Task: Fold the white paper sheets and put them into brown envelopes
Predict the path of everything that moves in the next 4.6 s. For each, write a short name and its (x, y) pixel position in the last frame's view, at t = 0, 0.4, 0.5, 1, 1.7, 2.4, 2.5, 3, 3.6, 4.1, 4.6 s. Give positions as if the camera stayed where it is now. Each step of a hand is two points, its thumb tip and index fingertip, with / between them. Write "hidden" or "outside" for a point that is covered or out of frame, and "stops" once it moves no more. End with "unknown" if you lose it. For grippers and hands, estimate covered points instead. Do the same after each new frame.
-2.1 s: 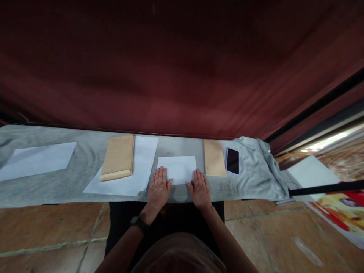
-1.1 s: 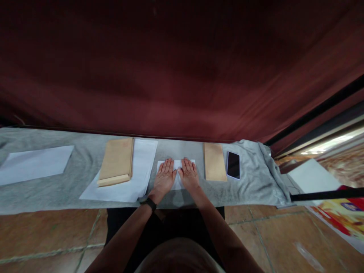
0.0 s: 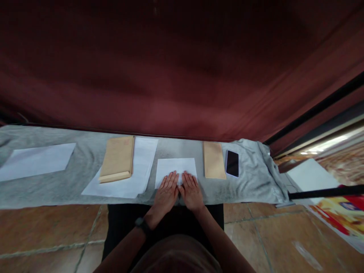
folded white paper sheet: (176, 171) (177, 173) (177, 173) (176, 173) (176, 156) (180, 181) (180, 182) (182, 176) (178, 174) (179, 187) (180, 178)
left hand: (176, 188)/(179, 176) (170, 190)/(168, 176) (168, 190)/(165, 176) (168, 190)/(163, 176) (160, 188)/(156, 174) (176, 189)/(180, 181) (175, 188)/(179, 181) (170, 186)/(172, 184) (164, 185)/(166, 186) (159, 195)/(171, 193) (168, 189)/(171, 185)
right hand: (180, 187)/(181, 175) (187, 188)/(191, 176) (188, 190)/(193, 177) (195, 178)/(197, 172) (200, 166)/(197, 163) (195, 198)/(185, 189) (197, 196)/(187, 189) (195, 185)/(193, 182) (191, 182)/(188, 181) (194, 193)/(185, 188) (189, 189)/(183, 184)

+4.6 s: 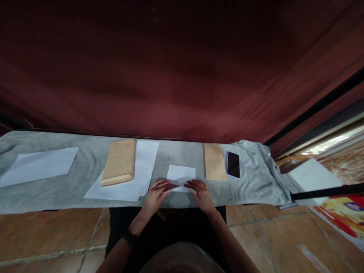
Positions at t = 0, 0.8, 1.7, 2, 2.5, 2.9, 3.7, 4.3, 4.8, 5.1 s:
left hand: (169, 191)/(173, 187) (168, 178)/(167, 180) (169, 176)/(168, 178) (169, 176)/(168, 178) (183, 181)/(184, 173) (185, 185)/(188, 175) (181, 189)/(178, 175) (175, 189)/(178, 179) (169, 187)/(179, 182) (172, 178)/(174, 177)
right hand: (190, 191)/(185, 186) (194, 181)/(193, 183) (193, 183)/(189, 173) (188, 182)/(189, 173) (188, 183)/(189, 173) (192, 185)/(193, 174) (187, 181)/(193, 170) (190, 184)/(195, 173) (191, 187)/(193, 176) (194, 180)/(191, 179)

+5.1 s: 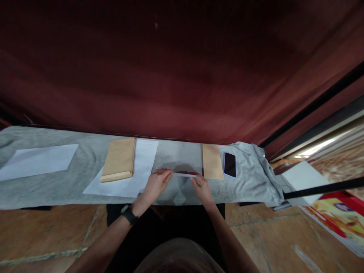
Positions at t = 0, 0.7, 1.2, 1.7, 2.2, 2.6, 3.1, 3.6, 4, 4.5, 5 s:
folded white paper sheet: (183, 174) (177, 174) (178, 170) (177, 170) (176, 171) (176, 169) (176, 173) stops
left hand: (171, 174)/(173, 175) (166, 172)/(167, 163) (176, 178)/(174, 167) (178, 181)/(178, 170) (174, 182)/(175, 171) (178, 177)/(180, 167) (174, 176)/(172, 166) (173, 166)/(174, 166) (171, 178)/(177, 174) (173, 187)/(178, 179) (156, 180)/(158, 172)
right hand: (192, 178)/(189, 177) (188, 173)/(189, 164) (181, 178)/(184, 168) (185, 181)/(187, 170) (180, 178)/(180, 168) (183, 177)/(185, 168) (185, 179)/(188, 168) (192, 178)/(192, 169) (197, 177)/(197, 169) (179, 184)/(178, 175) (180, 183)/(181, 173)

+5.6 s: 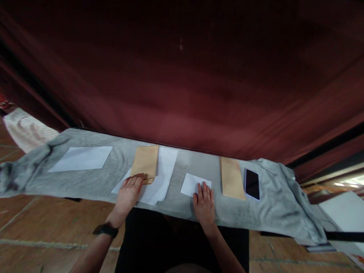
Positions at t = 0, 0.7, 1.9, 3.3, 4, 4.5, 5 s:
brown envelope: (144, 164) (171, 183) (186, 193) (190, 204) (195, 207) (162, 195) (156, 197)
left hand: (143, 183)/(146, 179) (183, 207)/(184, 188) (191, 209)/(199, 185) (191, 216)/(205, 198) (190, 217)/(207, 203) (163, 201)/(171, 183) (158, 204)/(161, 185)
right hand: (196, 196)/(199, 185) (191, 193)/(185, 186) (205, 194)/(203, 192) unknown

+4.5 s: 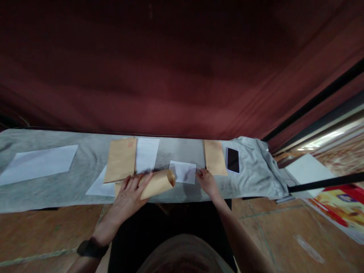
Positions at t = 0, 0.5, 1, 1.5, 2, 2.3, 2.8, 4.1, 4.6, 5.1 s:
folded white paper sheet: (183, 172) (181, 173) (181, 176) (180, 180) (180, 165) (189, 159) (184, 177) (188, 173) (193, 174) hidden
brown envelope: (145, 187) (138, 190) (139, 194) (138, 203) (138, 196) (143, 191) (144, 192) (161, 185) (163, 182) (171, 164)
left hand: (147, 193)/(152, 174) (141, 197)/(141, 178) (140, 203)/(143, 182) (138, 212)/(141, 190) (141, 205)/(140, 182) (148, 199)/(144, 177) (150, 201)/(146, 178) (166, 194)/(166, 171) (165, 190)/(169, 169) (171, 184)/(166, 178)
right hand: (195, 174)/(196, 173) (192, 175)/(196, 174) (179, 173)/(171, 168) (175, 175)/(168, 172) (186, 155)/(189, 156) (200, 161)/(200, 162) (196, 173)/(199, 179) (183, 179)/(184, 182) (185, 178)/(185, 180) (187, 174)/(185, 174)

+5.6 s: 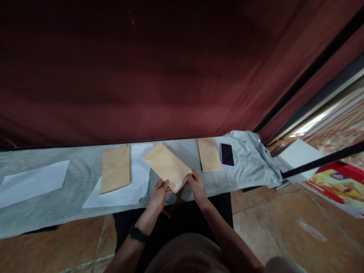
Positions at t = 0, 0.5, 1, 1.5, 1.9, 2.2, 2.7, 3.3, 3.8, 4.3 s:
brown envelope: (168, 166) (174, 160) (172, 164) stops
left hand: (171, 180)/(168, 181) (165, 170)/(166, 164) (166, 172)/(166, 164) (180, 156)/(180, 149) (180, 163)/(182, 155) (181, 168)/(183, 159) (182, 181)/(184, 170) (182, 196)/(185, 182) stops
right hand: (187, 173)/(185, 175) (186, 175)/(186, 178) (181, 179)/(177, 173) (181, 177)/(177, 172) (182, 177)/(178, 173) (184, 177)/(178, 174) (185, 177)/(181, 177) (179, 170)/(174, 163) (175, 161)/(174, 153) (174, 168)/(172, 159)

